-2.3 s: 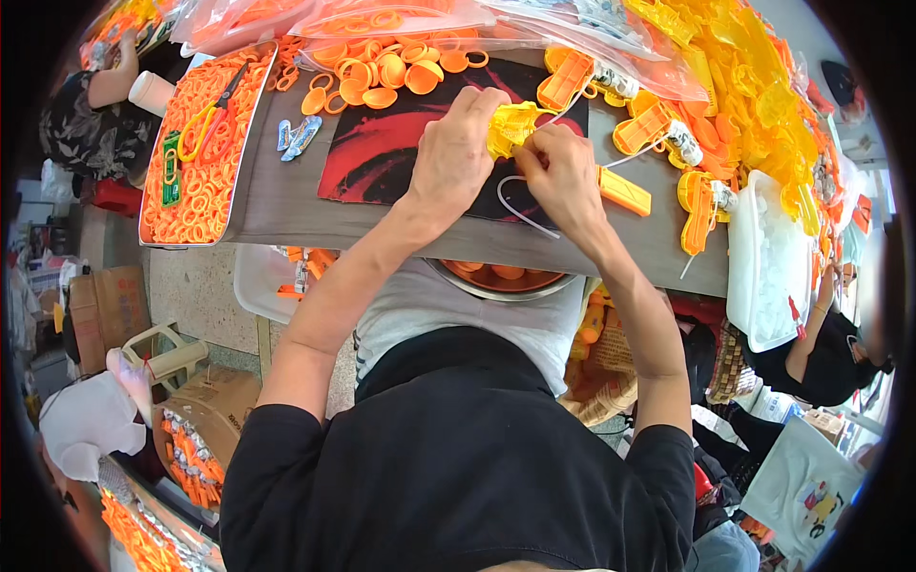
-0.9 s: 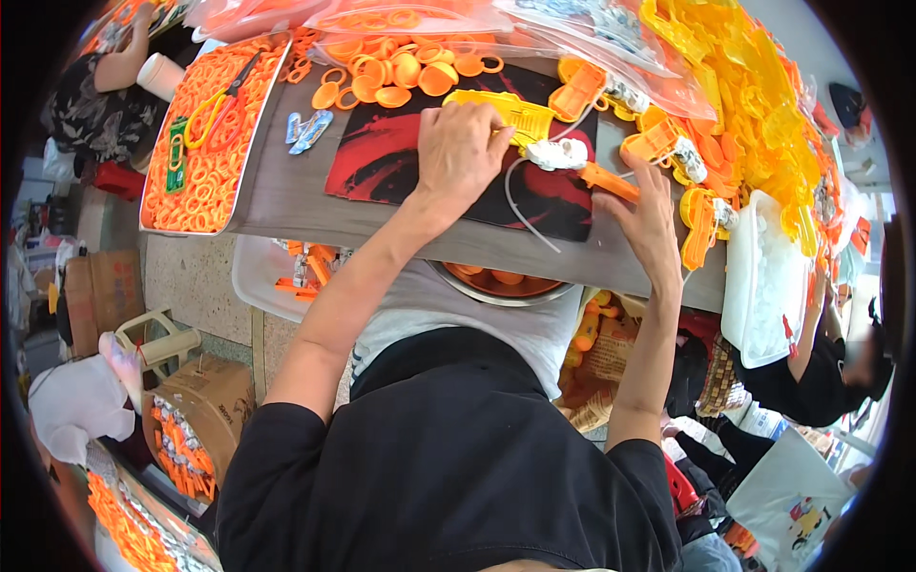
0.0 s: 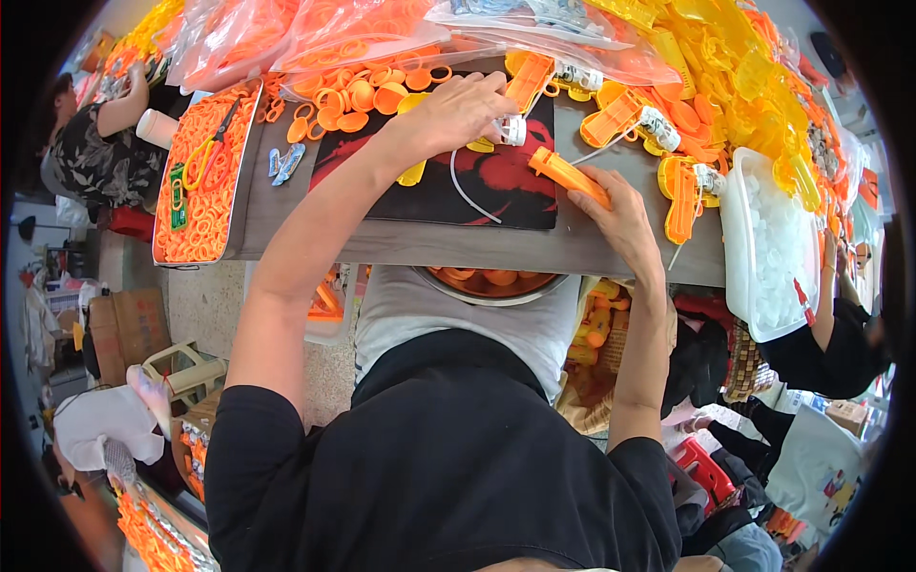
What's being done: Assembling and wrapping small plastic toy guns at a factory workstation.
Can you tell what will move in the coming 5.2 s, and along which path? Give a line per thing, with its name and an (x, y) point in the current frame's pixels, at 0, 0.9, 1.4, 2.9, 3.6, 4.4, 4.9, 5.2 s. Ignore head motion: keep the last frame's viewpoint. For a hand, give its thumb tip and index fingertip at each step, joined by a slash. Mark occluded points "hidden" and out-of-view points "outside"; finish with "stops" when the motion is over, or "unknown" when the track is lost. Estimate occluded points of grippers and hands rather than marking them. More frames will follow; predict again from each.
yellow toy gun shell: (447, 126) (488, 106) (443, 120) (469, 121) (468, 122) (479, 123) (496, 155) (496, 155)
white motor unit with tube: (507, 130) (492, 138) hidden hidden hidden (522, 141) stops
orange battery holder: (568, 174) (586, 135) hidden (452, 134) (454, 140) (460, 132) (446, 143) (433, 160)
left hand: (494, 139)/(509, 116) (476, 141)/(477, 114) (409, 126)/(414, 108) (454, 161)/(462, 135) (453, 164)/(462, 136) (460, 161)/(463, 134) (456, 150)/(463, 126) (494, 146)/(527, 115)
right hand: (575, 190)/(581, 168) (623, 141)/(617, 134) (478, 164)/(456, 154) (494, 127)/(487, 106) (497, 127)/(483, 111) (532, 135)/(537, 105) (532, 162)/(546, 129) (522, 161)/(540, 121)

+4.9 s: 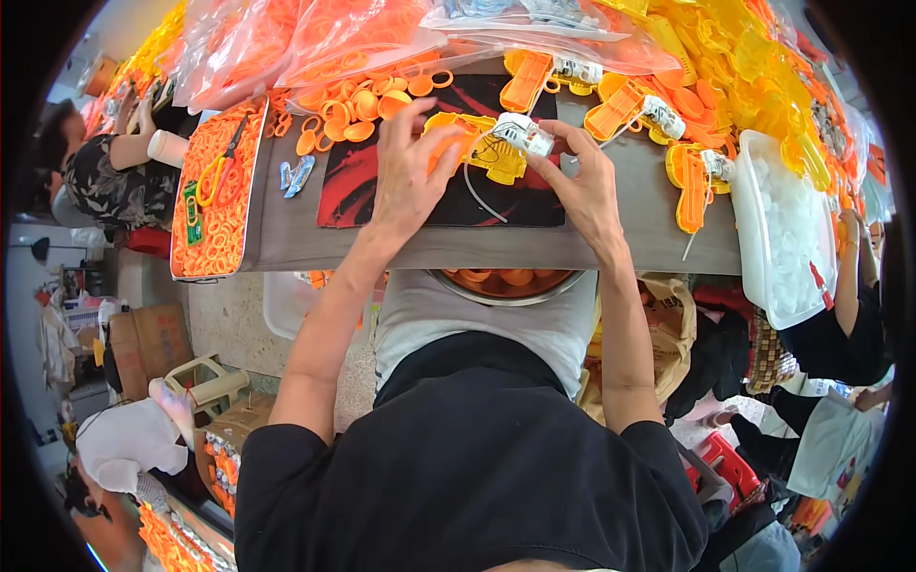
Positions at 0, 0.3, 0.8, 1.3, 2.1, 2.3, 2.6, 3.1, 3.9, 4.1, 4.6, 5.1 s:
yellow toy gun shell: (484, 144) (484, 144) (494, 152) (482, 164) (493, 158) (493, 158) (493, 158) (492, 158) (488, 153) (490, 153) (487, 159) (493, 169)
white motor unit with tube: (522, 136) (521, 141) (472, 130) (487, 135) (485, 133) (483, 133) (481, 135) (482, 129) (504, 126) (509, 129) (514, 134) (505, 149)
orange battery holder: (449, 147) (439, 164) (422, 192) hidden hidden hidden hidden hidden (434, 175) (436, 174) (430, 182) (427, 194)
left hand: (459, 153)/(463, 128) (497, 146)/(526, 112) (474, 146)/(479, 112) (480, 150)/(488, 113) (477, 150)/(486, 115) (474, 149)/(484, 115) (474, 152)/(482, 116) (477, 147)/(483, 111) (487, 141)/(509, 109) (492, 141)/(519, 115) (493, 145)/(518, 118) (482, 149)/(502, 125)
right hand: (535, 160)/(546, 125) (525, 159)/(540, 118) (480, 163)/(491, 160) (491, 171)/(495, 152) (559, 147)/(542, 145) (559, 144)/(555, 161) (565, 152)/(559, 163) (494, 190)/(516, 124) (493, 178)/(532, 115) (495, 175)/(535, 115) (497, 172)/(543, 113) (494, 181)/(520, 122)

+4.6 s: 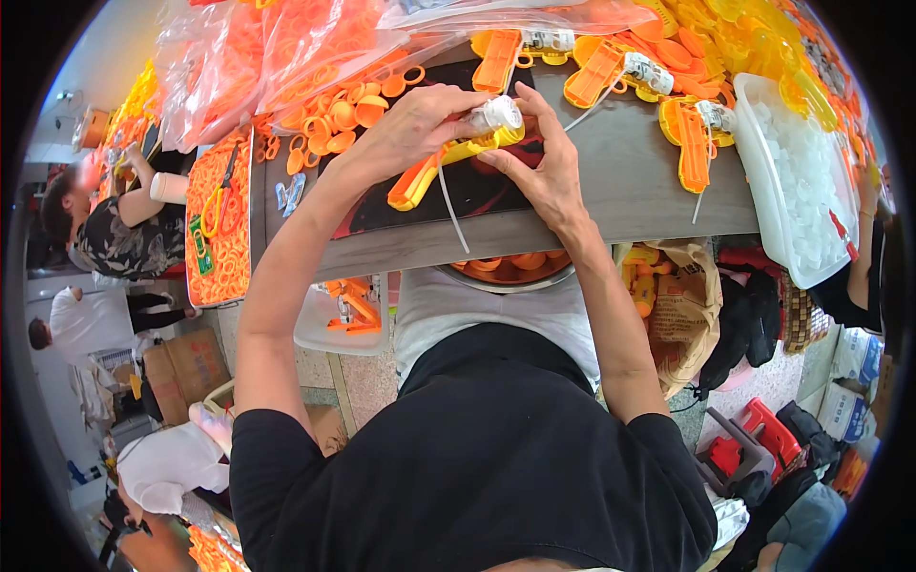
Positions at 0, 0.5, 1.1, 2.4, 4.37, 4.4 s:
yellow toy gun shell: (469, 146) (479, 155) (467, 146) (467, 150) (437, 141) (437, 141)
white motor unit with tube: (495, 116) (490, 133) (485, 129) (489, 130) (476, 130) (476, 130)
orange battery holder: (417, 179) (417, 191) (429, 165) (429, 195) (421, 154) (421, 154)
left hand: (474, 131)/(495, 99) (466, 137)/(482, 109) (458, 137)/(450, 129) (458, 146)/(471, 130) (468, 187)/(480, 183) (470, 190)/(479, 184)
right hand: (482, 157)/(519, 89) (483, 166)/(498, 103) (491, 168)/(484, 125) (493, 144)/(493, 123) (485, 217)/(487, 198) (485, 218)/(487, 198)

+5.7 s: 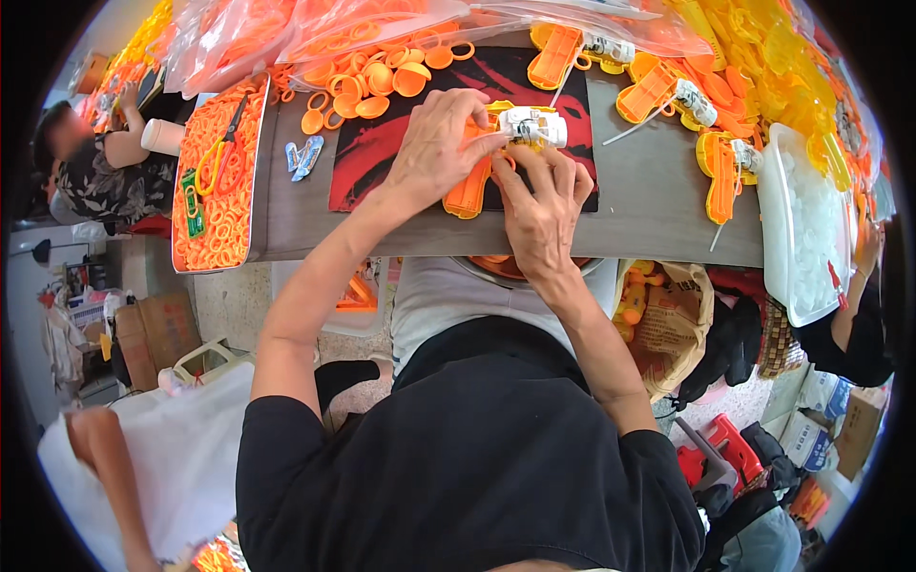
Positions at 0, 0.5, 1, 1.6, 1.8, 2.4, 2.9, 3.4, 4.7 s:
yellow toy gun shell: (498, 132) (504, 132) (479, 133) (348, 206) (349, 199) (311, 264) (301, 272) (304, 212) (310, 116)
white motor unit with tube: (534, 127) (537, 126) (528, 129) (368, 188) (376, 176) (332, 244) (322, 251) (325, 184) (335, 96)
orange battery holder: (471, 174) (470, 174) hidden hidden hidden (295, 262) (290, 266) hidden (293, 136)
bunch of blue stickers: (302, 157) (302, 157) (302, 157) (302, 157) (302, 157) (310, 162) (326, 155) (364, 129) (746, 209)
left hand: (499, 135)/(481, 117) (507, 140)/(487, 122) (530, 158)/(517, 105) (373, 219)/(349, 173) (385, 213)/(362, 162) (322, 284)/(327, 228) (317, 292)/(315, 238) (320, 225)/(311, 175) (352, 182)/(349, 153)
right hand: (505, 182)/(500, 158) (512, 193)/(504, 159) (531, 156)/(539, 98) (556, 153)/(544, 126) (551, 148)/(538, 126) (325, 151)/(293, 154) (341, 154)/(320, 141) (366, 130)/(364, 125) (739, 215)/(754, 215)

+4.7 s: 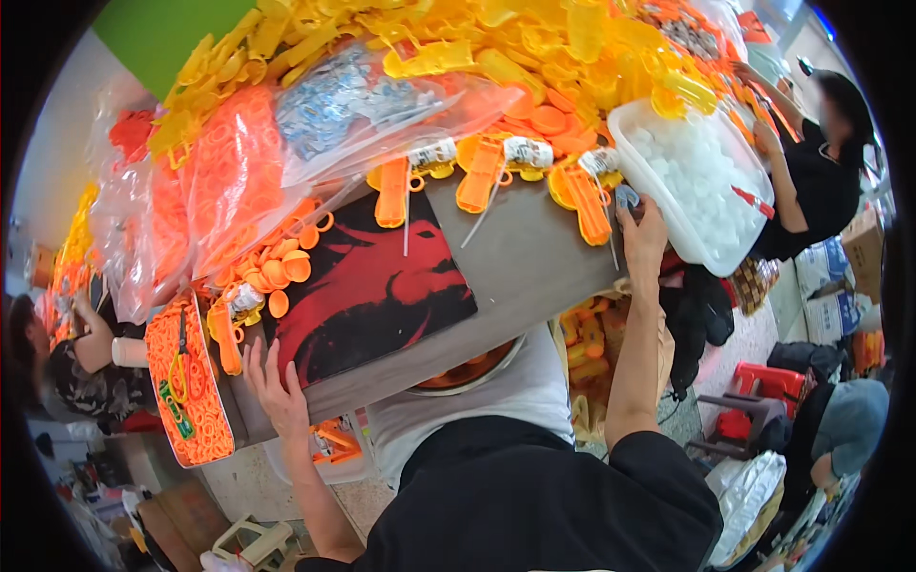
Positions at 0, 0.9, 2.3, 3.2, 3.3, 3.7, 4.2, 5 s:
white motor unit with tube: hidden hidden hidden (299, 417) (299, 421) (278, 465) (264, 501) (383, 463)
orange battery holder: hidden hidden hidden hidden hidden (304, 436) (350, 456) (461, 402)
left hand: (286, 365)/(274, 343) (345, 66)/(348, 51) (318, 350)/(323, 327) (328, 425)/(324, 426) (337, 422)/(328, 424) (298, 452)/(282, 446) (248, 451)/(259, 422) (293, 410)/(260, 363)
right hand: (621, 210)/(635, 199) (401, 203)/(386, 193) (404, 180)/(392, 178) (376, 260)/(357, 243) (379, 254)/(361, 237) (374, 254)/(354, 238) (339, 424)/(308, 433) (298, 399)/(285, 356)

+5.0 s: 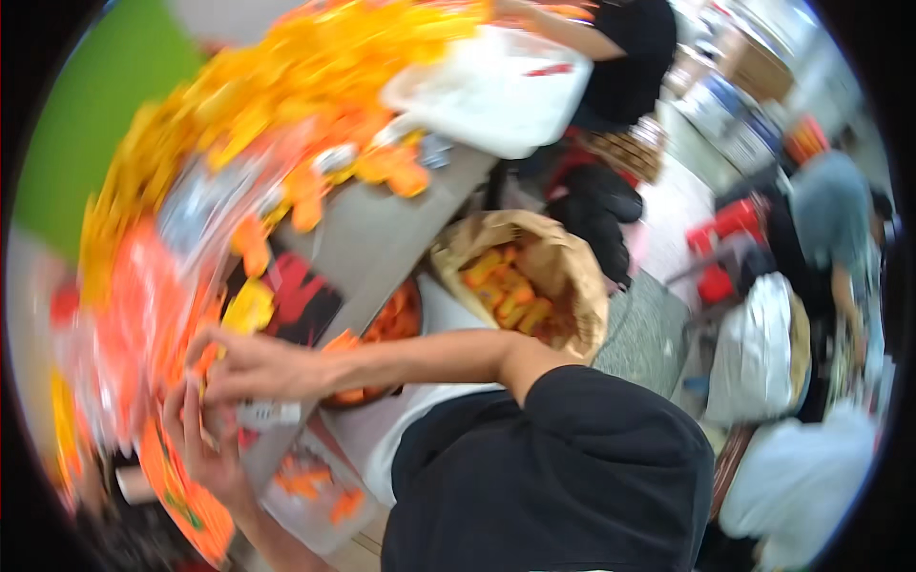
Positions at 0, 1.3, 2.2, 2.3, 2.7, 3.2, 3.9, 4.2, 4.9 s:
yellow toy gun shell: (249, 307) (261, 318) (266, 301) (270, 298) (262, 334) (260, 325) (262, 318) (258, 327) (258, 327)
white motor unit with tube: (268, 413) (265, 320) (255, 347) (255, 347) (255, 347) (255, 347) (287, 346) (281, 357) (281, 357)
orange battery holder: (341, 357) (257, 289) (257, 289) (257, 289) (257, 289) (284, 288) (252, 274) (175, 353) (204, 387)
left hand: (224, 418)/(188, 384) (250, 328)/(227, 314) (251, 324)/(235, 306) (255, 322)/(239, 304) (255, 346)/(237, 336) (267, 335)/(262, 339) (257, 328)/(254, 322) (239, 332)/(240, 320) (259, 370)/(243, 351)
right hand: (213, 395)/(199, 367) (275, 301)/(281, 299) (285, 307)/(295, 301) (283, 306)/(294, 299) (277, 339)/(289, 322) (351, 249)/(330, 231) (297, 216)/(291, 211) (261, 287)/(228, 292) (300, 349)/(301, 330)

